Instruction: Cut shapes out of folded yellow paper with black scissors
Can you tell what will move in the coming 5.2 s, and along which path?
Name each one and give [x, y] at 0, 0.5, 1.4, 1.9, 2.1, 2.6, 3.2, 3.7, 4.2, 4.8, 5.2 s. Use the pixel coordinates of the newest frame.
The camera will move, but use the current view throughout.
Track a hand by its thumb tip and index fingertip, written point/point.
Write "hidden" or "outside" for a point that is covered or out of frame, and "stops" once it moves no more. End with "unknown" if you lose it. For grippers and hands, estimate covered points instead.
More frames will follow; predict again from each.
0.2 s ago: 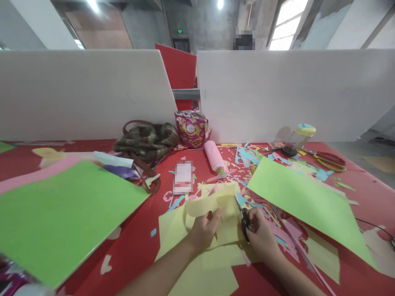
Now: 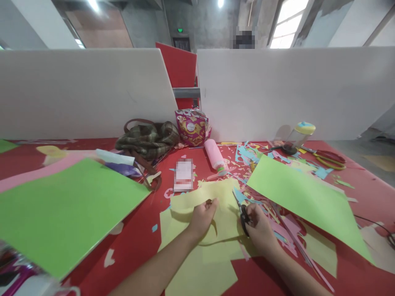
black scissors: [243, 214] [245, 210] [243, 215] [240, 219] [237, 223] [238, 219] [239, 220] [242, 219] [241, 219] [239, 221] [238, 222]
folded yellow paper: [216, 210] [218, 206] [216, 207] [203, 188] [202, 184] [208, 184] [209, 184] [211, 184] [210, 182] [208, 183] [207, 183]
left hand: [218, 200]/[212, 213] [216, 201]/[217, 207] [223, 211]/[224, 192] [206, 195]/[204, 172] [207, 192]/[206, 168] [212, 192]/[213, 167] stops
right hand: [241, 221]/[249, 217] [242, 216]/[251, 214] [239, 216]/[249, 214] [246, 228]/[243, 223] [251, 237]/[240, 228] [249, 232]/[237, 228] [252, 233]/[239, 227] [253, 232]/[241, 225] [252, 231]/[243, 228] [248, 235]/[243, 229] [245, 235]/[243, 228]

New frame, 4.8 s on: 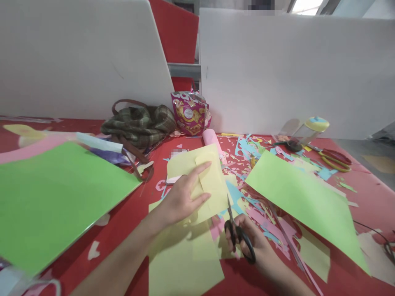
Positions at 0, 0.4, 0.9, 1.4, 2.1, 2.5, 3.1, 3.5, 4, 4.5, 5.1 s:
folded yellow paper: [202, 182] [201, 182] [201, 181] [201, 182] [201, 181] [203, 187] [205, 191] stops
left hand: [207, 192]/[208, 164] [207, 192]/[208, 164] [207, 191]/[209, 163] [207, 191]/[208, 163] [207, 191]/[209, 163] [208, 197]/[212, 168] [210, 202]/[217, 173] stops
right hand: [242, 246]/[237, 234] [239, 245]/[238, 232] [235, 243]/[240, 233] [235, 242]/[240, 233] [243, 243]/[237, 231] [247, 243]/[236, 234] [249, 245]/[235, 237] [248, 244]/[235, 235] [245, 241]/[237, 235] [241, 240]/[238, 232] [239, 238]/[239, 232]

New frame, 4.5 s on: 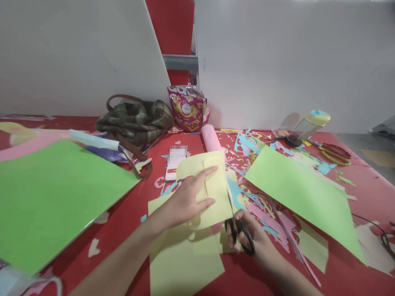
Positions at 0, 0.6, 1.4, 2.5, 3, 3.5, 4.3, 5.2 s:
folded yellow paper: [206, 187] [207, 187] [206, 187] [210, 194] [213, 197] stops
left hand: [212, 197]/[218, 170] [213, 197]/[217, 168] [212, 196]/[215, 167] [216, 205]/[223, 178] [219, 210]/[226, 182] stops
right hand: [241, 235]/[238, 228] [239, 234]/[239, 227] [239, 236]/[241, 228] [250, 236]/[240, 227] [247, 232]/[239, 225] [244, 228]/[240, 223] [242, 228]/[243, 225] [247, 230]/[241, 223]

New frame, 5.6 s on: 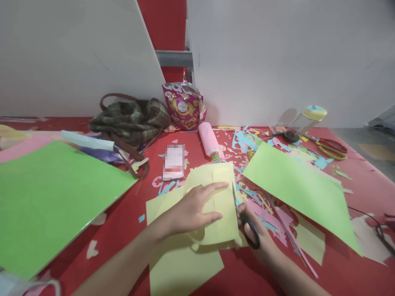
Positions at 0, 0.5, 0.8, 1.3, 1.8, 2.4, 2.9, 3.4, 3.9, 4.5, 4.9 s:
folded yellow paper: [214, 201] [215, 201] [216, 201] [215, 202] [215, 202] [214, 202] [216, 208] [218, 210] [218, 210] [218, 210] [215, 210]
right hand: [246, 225]/[240, 221] [245, 221]/[240, 217] [244, 220]/[240, 218] [241, 220]/[241, 218] [237, 222]/[243, 220] [239, 221]/[243, 218] [248, 220]/[241, 217] [249, 218]/[243, 216] [245, 215]/[243, 214] stops

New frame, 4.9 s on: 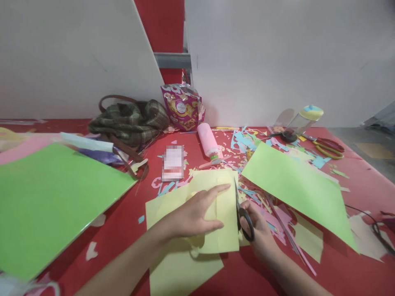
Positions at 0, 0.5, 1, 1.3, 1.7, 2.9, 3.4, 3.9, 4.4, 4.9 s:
black scissors: [239, 210] [241, 211] [241, 210] [241, 210] [240, 211] [233, 220] [233, 223] [233, 226] [236, 232] [238, 233]
folded yellow paper: [214, 210] [210, 216] [213, 216] [213, 216] [208, 217] [191, 228] [186, 233] [182, 237] [177, 242] [176, 243]
left hand: [222, 225]/[229, 186] [219, 233]/[230, 191] [221, 234]/[230, 191] [221, 235]/[230, 191] [217, 235]/[229, 192] [192, 243]/[218, 200] [188, 253]/[217, 207] [182, 256]/[215, 209] [172, 263]/[213, 215] [172, 264]/[214, 212]
right hand: [241, 215]/[243, 216] [247, 221]/[241, 216] [247, 218]/[241, 216] [245, 217]/[241, 216] [244, 219]/[241, 217] [239, 231]/[238, 223] [241, 235]/[236, 228] [243, 239]/[237, 230] [248, 245]/[242, 234] [248, 246]/[244, 234]

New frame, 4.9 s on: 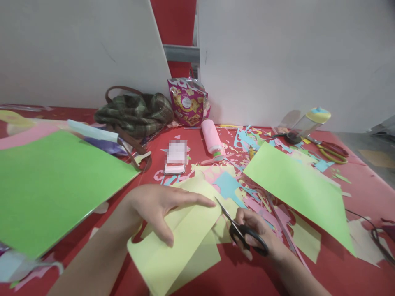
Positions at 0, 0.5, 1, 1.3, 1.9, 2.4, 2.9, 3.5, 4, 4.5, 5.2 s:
black scissors: [238, 228] [239, 228] [239, 229] [240, 230] [238, 229] [237, 229] [239, 230] [241, 230] [243, 220] [258, 206] [265, 204]
folded yellow paper: [177, 232] [178, 231] [177, 232] [180, 235] [184, 238] [184, 239] [183, 240] [183, 241] [188, 227] [197, 223] [205, 228]
left hand: [173, 251]/[215, 206] [171, 252]/[216, 206] [172, 252]/[216, 207] [176, 258]/[219, 210] [177, 272]/[224, 217] unknown
right hand: [247, 241]/[244, 229] [247, 241]/[245, 231] [247, 243]/[245, 230] [251, 245]/[243, 233] [252, 241]/[240, 232] [250, 240]/[240, 231] [251, 242]/[243, 233] [254, 239]/[246, 235] [259, 232]/[246, 227] [272, 238]/[254, 219] [247, 211]/[263, 209]

